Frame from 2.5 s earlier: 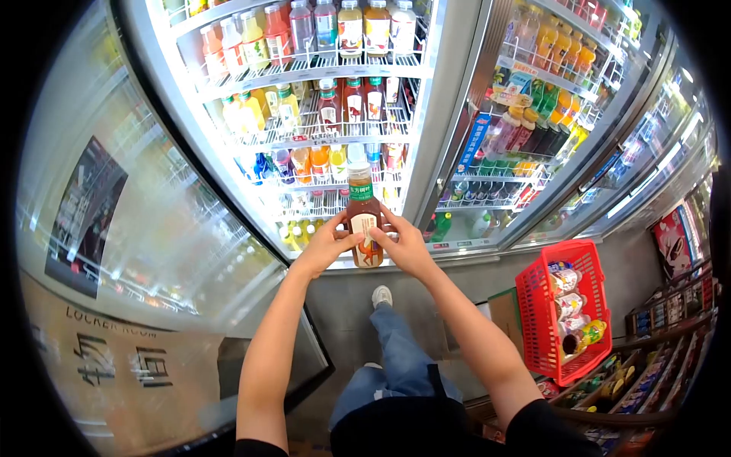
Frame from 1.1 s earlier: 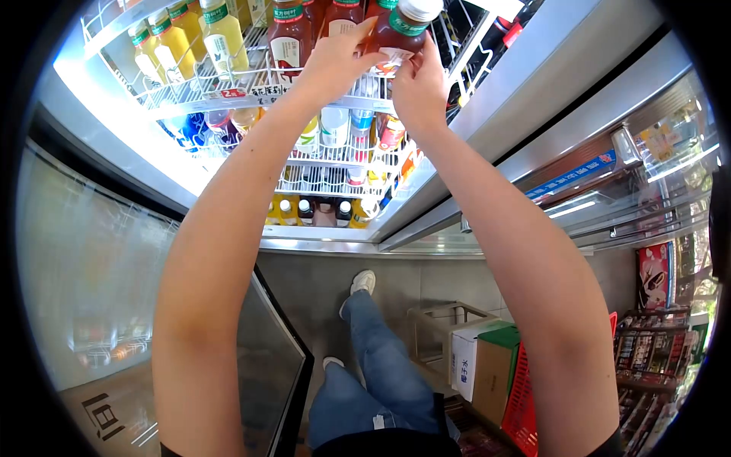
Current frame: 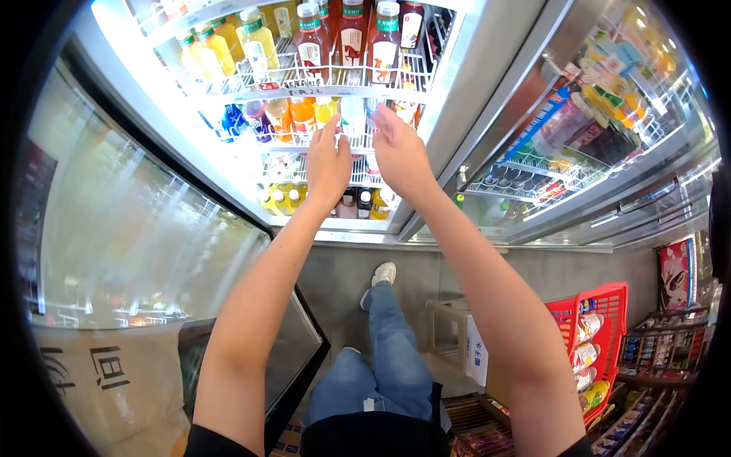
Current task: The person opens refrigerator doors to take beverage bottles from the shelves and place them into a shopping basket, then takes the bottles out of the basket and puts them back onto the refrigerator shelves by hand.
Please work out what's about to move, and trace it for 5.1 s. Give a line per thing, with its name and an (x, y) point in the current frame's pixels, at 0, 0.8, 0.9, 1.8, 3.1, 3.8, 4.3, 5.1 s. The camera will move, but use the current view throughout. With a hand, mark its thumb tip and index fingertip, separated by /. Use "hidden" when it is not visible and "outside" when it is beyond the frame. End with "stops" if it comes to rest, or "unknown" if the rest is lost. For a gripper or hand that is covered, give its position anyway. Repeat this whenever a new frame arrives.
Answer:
yellow Vita lemon tea bottle: (594, 395) (594, 395) (594, 395) (594, 395) (623, 381) (600, 325) (585, 246) (559, 238)
glass refrigerator door: (143, 263) (143, 263) (143, 263) (143, 263) (143, 263) (143, 263) (143, 263) outside
left hand: (343, 137)/(336, 117) (535, 268)/(536, 245) (549, 272)/(548, 250) (620, 385)/(619, 378) (619, 403)/(637, 365) (613, 355)/(614, 314) (600, 170)/(540, 123) (520, 41)/(510, 84)
right hand: (380, 134)/(382, 108) (611, 313)/(612, 273) (624, 319)/(624, 282) (633, 406)/(635, 393) (632, 392)/(632, 378) (612, 349)/(613, 319) (613, 270)/(602, 240) (584, 260)/(575, 225)

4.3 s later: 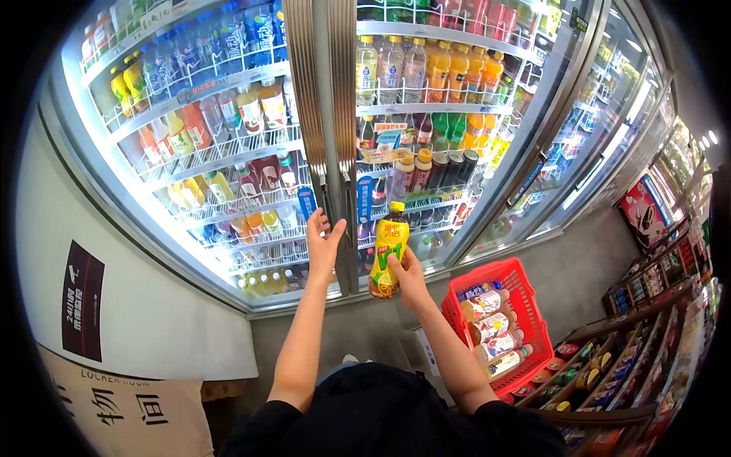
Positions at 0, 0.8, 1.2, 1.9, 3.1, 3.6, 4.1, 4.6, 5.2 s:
yellow Vita lemon tea bottle: (388, 250) (362, 251) (374, 270) (362, 287) (304, 367) (274, 361) (233, 352) (216, 331) (209, 332)
glass refrigerator door: (211, 160) (216, 156) (213, 152) (208, 222) (135, 336) (96, 319) stops
left hand: (345, 223)/(326, 213) (321, 174)/(320, 198) (319, 182)/(321, 206) (300, 283)/(318, 307) (273, 356)/(282, 347) (243, 389)/(235, 368) (223, 363)/(218, 337) (211, 333)/(220, 326) (208, 334)/(214, 325)
right hand: (389, 256)/(390, 244) (361, 257)/(364, 244) (373, 281)/(377, 260) (363, 297)/(363, 271) (307, 375)/(299, 350) (277, 367)/(270, 342) (236, 359)/(230, 330) (219, 339)/(219, 316) (214, 342)/(217, 312)

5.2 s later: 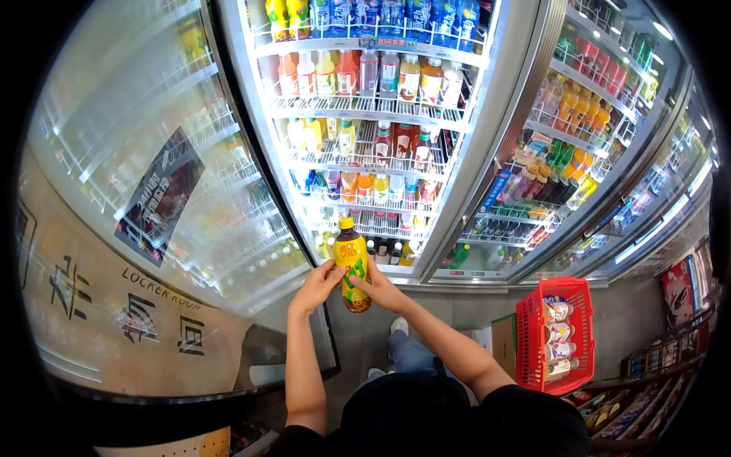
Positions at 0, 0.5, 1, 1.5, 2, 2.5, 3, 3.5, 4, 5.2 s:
yellow Vita lemon tea bottle: (352, 265) (348, 226) (355, 146) (323, 93) outside (291, 8) stops
left hand: (343, 268)/(347, 263) (341, 228)/(343, 224) (350, 149)/(350, 142) (317, 96)/(315, 92) (279, 5)/outside (287, 16)/(285, 14) (285, 24)/(282, 20) (323, 54)/(317, 47) (410, 120)/(411, 114) (504, 285)/(508, 286)
right hand: (352, 278)/(358, 249) (349, 239)/(351, 216) (357, 160)/(360, 140) (326, 103)/(334, 81) (288, 11)/outside (288, 19)/(301, 5) (291, 21)/(311, 1) (359, 56)/(367, 38) (444, 117)/(447, 102) (538, 310)/(545, 301)

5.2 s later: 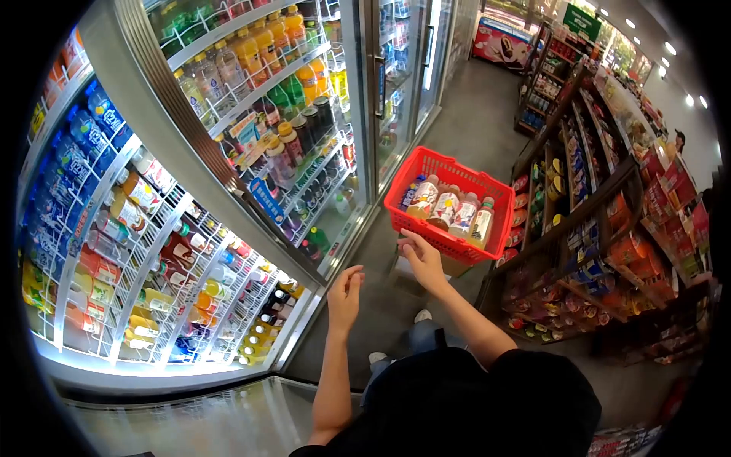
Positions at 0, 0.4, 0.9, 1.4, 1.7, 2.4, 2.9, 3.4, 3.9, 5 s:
pale yellow tea bottle with green neck label: (481, 224) (481, 224) (481, 224) (478, 228) (476, 228) (467, 210) (382, 204) (295, 211) (297, 220) (331, 290)
glass refrigerator door: (194, 420) (194, 420) (194, 420) (194, 420) (194, 420) (194, 420) (194, 420) (121, 266) (128, 260) (225, 389)
left hand: (356, 275)/(360, 268) (429, 230)/(432, 226) (478, 217)/(479, 210) (477, 218)/(480, 212) (475, 215)/(481, 207) (474, 198)/(467, 196) (389, 203)/(370, 195) (225, 207)/(239, 214) (224, 205)/(234, 224) (335, 397)/(358, 393)
right hand: (406, 246)/(403, 232) (479, 215)/(480, 203) (490, 220)/(503, 218) (481, 218)/(490, 216) (476, 225)/(483, 221) (480, 203)/(482, 195) (390, 199)/(382, 190) (295, 212)/(289, 202) (291, 224)/(289, 213) (356, 299)/(331, 285)

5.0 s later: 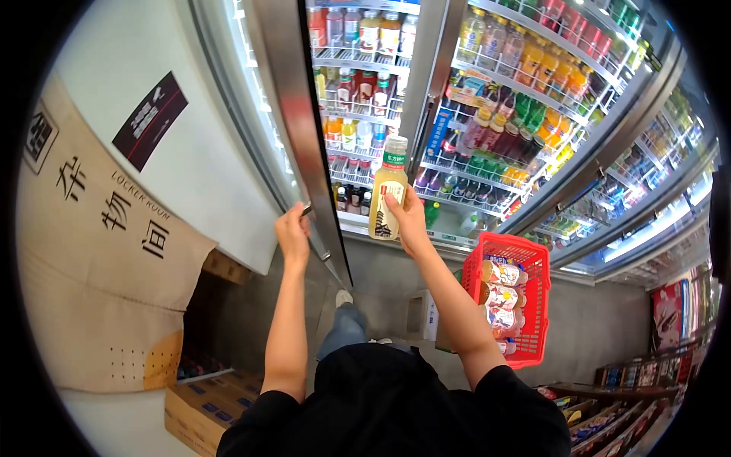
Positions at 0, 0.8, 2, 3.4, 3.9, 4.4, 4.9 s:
pale yellow tea bottle with green neck label: (388, 191) (312, 151) (269, 108) (262, 70) (260, 74) (264, 80) (265, 81)
glass refrigerator door: (274, 137) (157, 167) stops
left hand: (295, 203)/(302, 226) (260, 159)/(255, 154) (268, 120)/(268, 115) (269, 83)/(258, 82) (268, 86)/(257, 86) (270, 90)/(259, 86) (274, 98)/(262, 93)
right hand: (388, 195)/(393, 181) (313, 159)/(322, 144) (273, 117)/(277, 103) (265, 79)/(270, 64) (264, 79)/(265, 63) (269, 87)/(275, 75) (275, 94)/(277, 86)

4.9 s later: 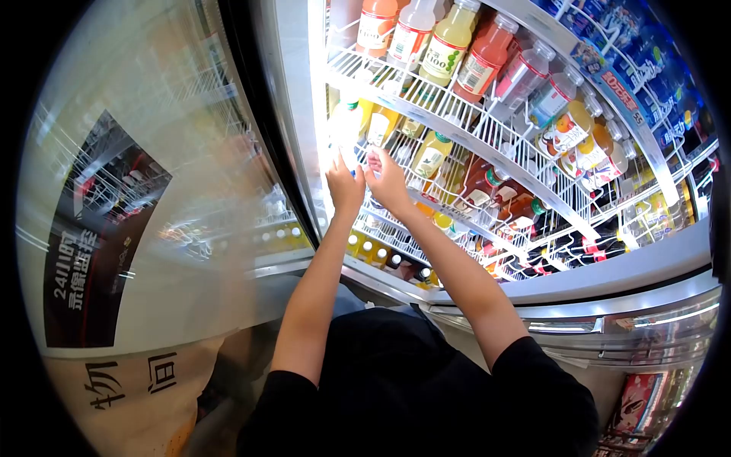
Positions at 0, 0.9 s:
left hand: (359, 165)/(335, 145) (441, 272)/(438, 250)
right hand: (366, 164)/(372, 146) (465, 279)/(470, 258)

